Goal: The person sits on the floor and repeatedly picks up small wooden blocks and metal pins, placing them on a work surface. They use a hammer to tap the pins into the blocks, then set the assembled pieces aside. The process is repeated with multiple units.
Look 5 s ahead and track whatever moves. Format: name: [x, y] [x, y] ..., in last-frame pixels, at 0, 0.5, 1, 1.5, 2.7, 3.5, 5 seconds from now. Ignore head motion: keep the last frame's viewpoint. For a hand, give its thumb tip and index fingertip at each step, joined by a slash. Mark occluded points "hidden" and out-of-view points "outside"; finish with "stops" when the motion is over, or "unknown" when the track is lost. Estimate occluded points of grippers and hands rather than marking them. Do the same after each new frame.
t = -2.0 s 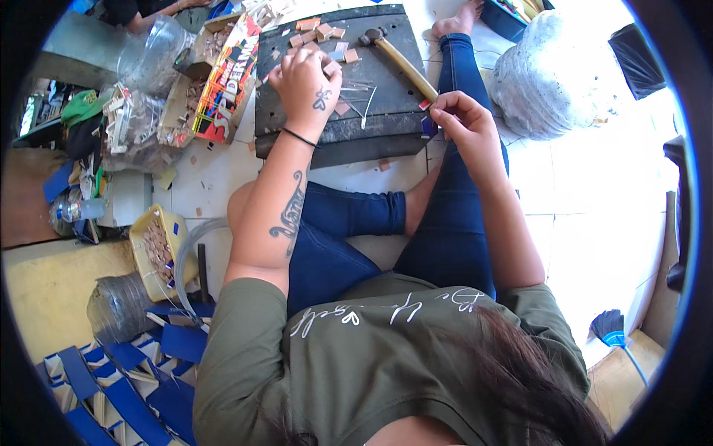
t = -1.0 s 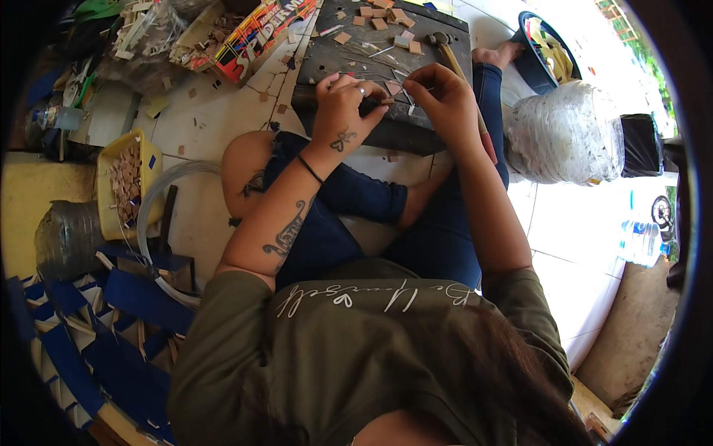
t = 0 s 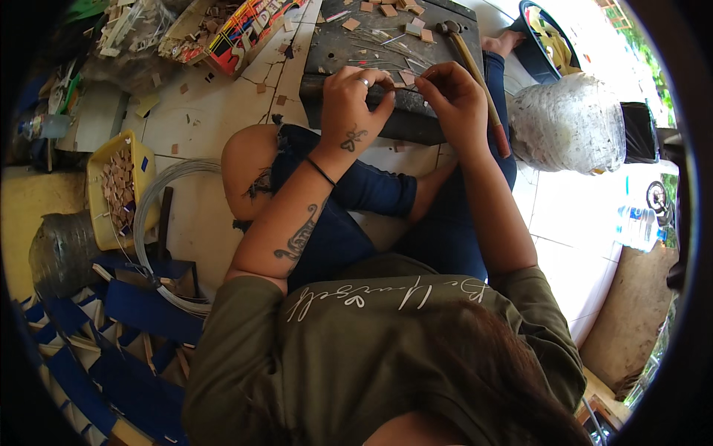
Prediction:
wooden-handled hammer: [472, 67] [472, 67] [472, 67] [472, 67] [478, 69] [452, 107] [466, 98]
left hand: [387, 92]/[393, 74] [387, 98]/[388, 89] stops
right hand: [415, 82]/[423, 78] [405, 79]/[413, 75] [401, 80]/[409, 75] [402, 81]/[409, 75] [492, 103]/[494, 81] [487, 172]/[480, 130] [491, 168]/[488, 127]

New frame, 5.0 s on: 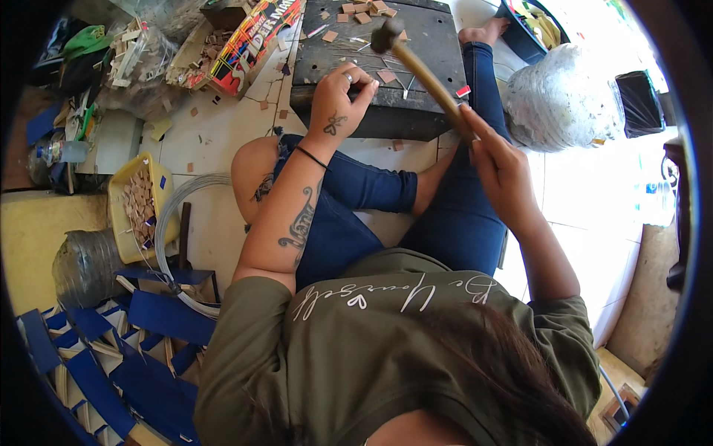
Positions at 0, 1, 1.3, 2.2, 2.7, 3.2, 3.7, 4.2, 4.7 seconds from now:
wooden-handled hammer: [430, 81] [433, 40] stops
small square wooden block: hidden hidden hidden [373, 75] [376, 90] [377, 90] [378, 89] [378, 89] [378, 81]
thin metal pin: hidden hidden hidden [400, 64] [385, 86] [384, 86] [384, 85] [384, 85] hidden
left hand: [376, 83]/[369, 87] [118, 190]/[110, 191] [213, 78]/[202, 60] [372, 80]/[372, 71] [376, 97]/[372, 89] [378, 95]/[373, 89] [376, 95]/[373, 88] [377, 96]/[373, 88] [382, 84]/[378, 84]
right hand: [474, 146]/[462, 107] [395, 67]/[398, 54] [402, 60]/[405, 57] [412, 64]/[410, 61] [386, 78]/[392, 75] [386, 78]/[391, 74] [384, 76]/[391, 73] [384, 77]/[390, 72] [413, 71]/[423, 54]

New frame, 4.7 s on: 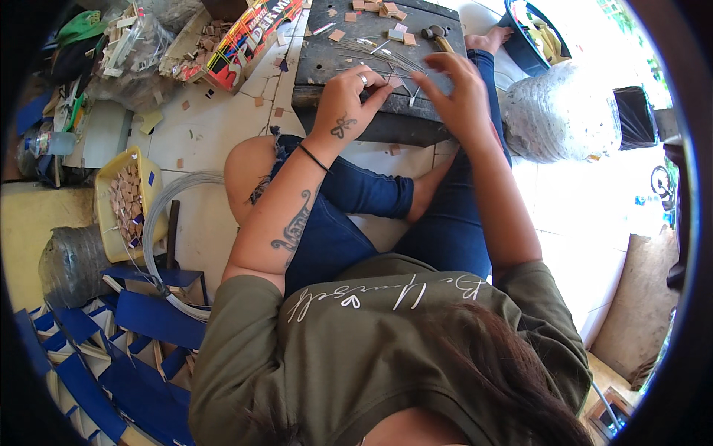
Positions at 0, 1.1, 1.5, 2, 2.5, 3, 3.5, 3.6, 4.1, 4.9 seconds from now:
wooden-handled hammer: [448, 49] [441, 109] [447, 104] [469, 87] [421, 122] [427, 130] [462, 94] [458, 89] [466, 93] [466, 93]
small square wooden block: [384, 86] hidden hidden hidden [356, 95] [359, 93] [363, 93] [376, 118] [407, 159] [414, 148]
left hand: [388, 90]/[384, 89] [385, 87]/[380, 91] [386, 87]/[379, 91] [376, 85]/[370, 87] [361, 104]/[362, 95] [357, 104]/[361, 95] [364, 102]/[368, 92] [373, 108]/[381, 106] [408, 143]/[420, 152] [414, 147]/[413, 175]
right hand: [421, 78]/[432, 62] [487, 176]/[479, 134] [485, 174]/[479, 134] [491, 164]/[487, 129] [452, 174]/[445, 141] [457, 185]/[452, 149] [475, 141]/[481, 113] [469, 133]/[475, 108] [421, 126]/[414, 127] [426, 129]/[415, 141]

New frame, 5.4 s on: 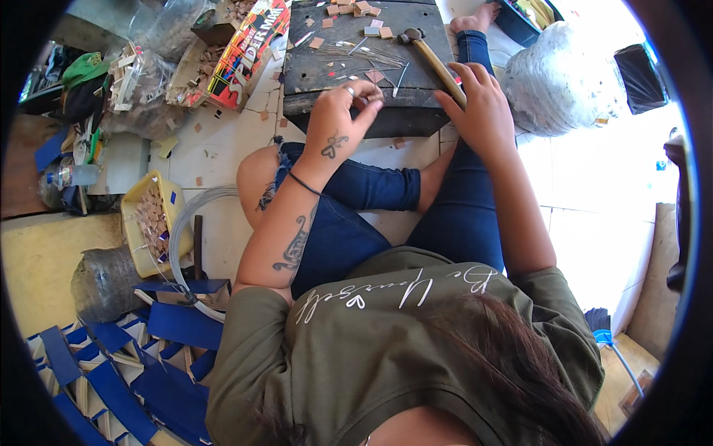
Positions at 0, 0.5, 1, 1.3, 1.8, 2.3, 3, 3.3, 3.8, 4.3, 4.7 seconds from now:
wooden-handled hammer: [440, 71] [444, 64] [409, 90] [407, 78] [410, 74] [415, 74] [423, 66] [452, 59] [431, 61] [417, 41] [417, 41]
left hand: [379, 105]/[379, 90] [367, 79]/[363, 79] [366, 76]/[361, 78] [368, 77]/[362, 80] [367, 77]/[361, 82] [367, 77]/[361, 82] [366, 79]/[360, 84] [324, 75]/[324, 81] [137, 205]/[144, 195] [258, 119]/[247, 102] [363, 41]/[360, 24]
right hand: [440, 94]/[449, 70] [471, 123]/[465, 99] [468, 143]/[455, 105] [469, 134]/[456, 96] [464, 139]/[453, 101] [464, 135]/[452, 99] [471, 124]/[463, 91] [482, 99]/[479, 73] [469, 82]/[473, 54] [421, 80]/[415, 55] [386, 63]/[392, 58]

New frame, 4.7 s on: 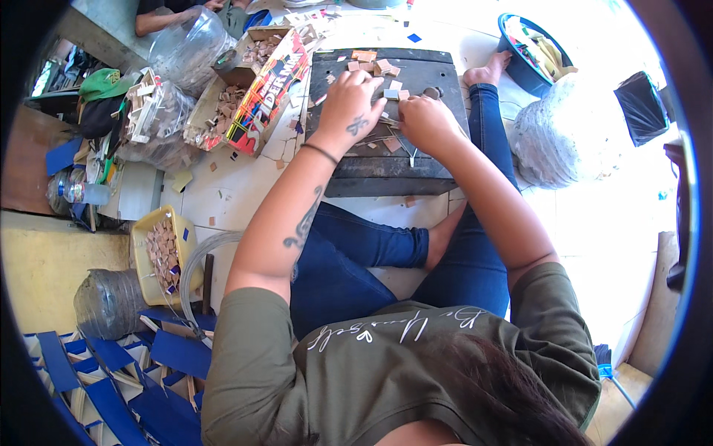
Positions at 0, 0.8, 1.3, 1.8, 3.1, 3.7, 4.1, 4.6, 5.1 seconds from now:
wooden-handled hammer: [437, 103] [437, 103] [437, 103] [437, 103] [434, 166] [431, 179] [443, 153] [456, 124] hidden
left hand: [381, 102]/[380, 83] [385, 163]/[381, 154] [388, 163]/[383, 154] [393, 158]/[386, 150] [391, 149]/[385, 152] [391, 151]/[386, 153] [391, 150]/[385, 152] [322, 142]/[320, 143] [135, 233]/[125, 229]
right hand: [403, 124]/[408, 119] [407, 136]/[405, 132] [396, 147]/[399, 139] [393, 145]/[395, 137] [487, 220]/[481, 188] [486, 221]/[479, 187] [488, 219]/[479, 185] [481, 166]/[482, 139] [393, 107]/[385, 102]

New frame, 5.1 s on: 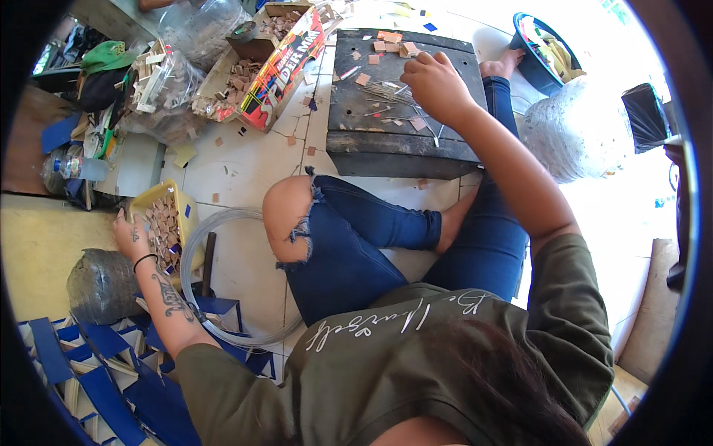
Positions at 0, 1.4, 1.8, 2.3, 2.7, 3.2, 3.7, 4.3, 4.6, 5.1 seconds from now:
thin metal pin: hidden [425, 135] [422, 132] [420, 130] [414, 123] [419, 128] [424, 134] [419, 130] [416, 128] hidden
left hand: [133, 209]/[123, 205] [410, 139]/[406, 130] [412, 139]/[407, 132] [412, 139]/[409, 132] [414, 134]/[411, 127] [418, 131]/[414, 129] [420, 144]/[415, 138] stops
right hand: [415, 89]/[407, 84] [430, 125]/[432, 121] [422, 124]/[426, 120] [420, 124]/[424, 119] [416, 123]/[418, 115] [475, 135]/[486, 113] [427, 140]/[424, 129] [427, 131]/[422, 121] [423, 129]/[419, 120] [419, 131]/[414, 121]

